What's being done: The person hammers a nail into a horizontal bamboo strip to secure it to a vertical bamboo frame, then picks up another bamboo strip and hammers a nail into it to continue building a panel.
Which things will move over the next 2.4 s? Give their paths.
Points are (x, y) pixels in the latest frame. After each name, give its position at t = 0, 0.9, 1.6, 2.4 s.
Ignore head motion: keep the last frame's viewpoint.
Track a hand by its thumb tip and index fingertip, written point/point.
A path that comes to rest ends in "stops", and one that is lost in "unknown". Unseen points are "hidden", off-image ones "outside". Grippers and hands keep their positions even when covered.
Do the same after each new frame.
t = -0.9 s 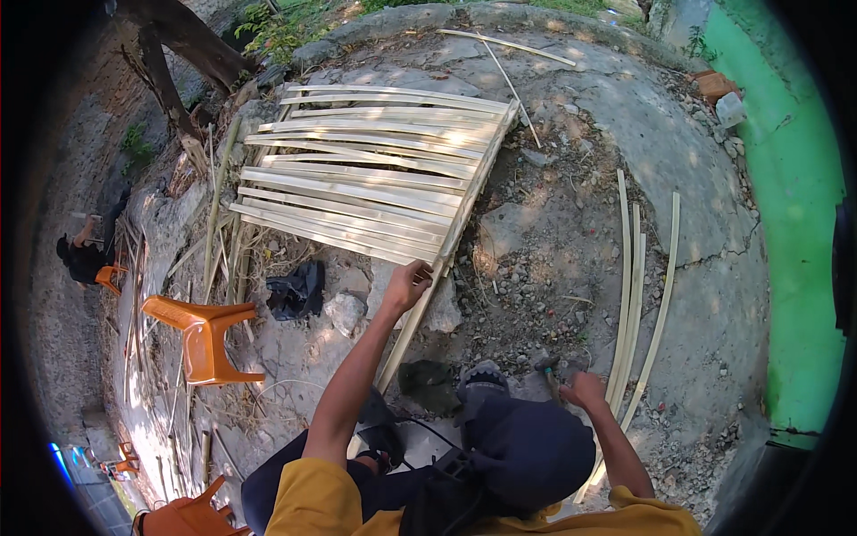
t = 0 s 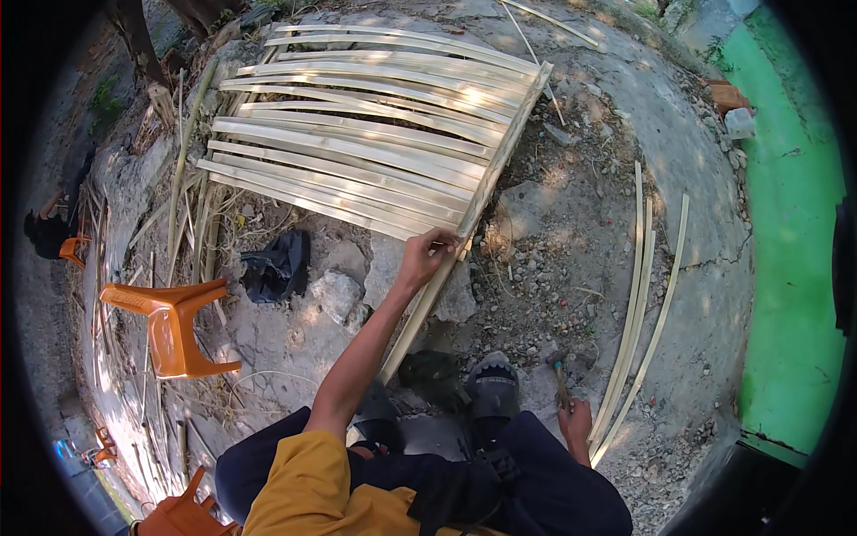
hammer with wooden handle: (562, 387) (571, 377) (487, 276) (488, 278)
right hand: (559, 408)/(570, 400) (569, 394)/(573, 392) (495, 307)/(498, 291) (492, 308)/(496, 292)

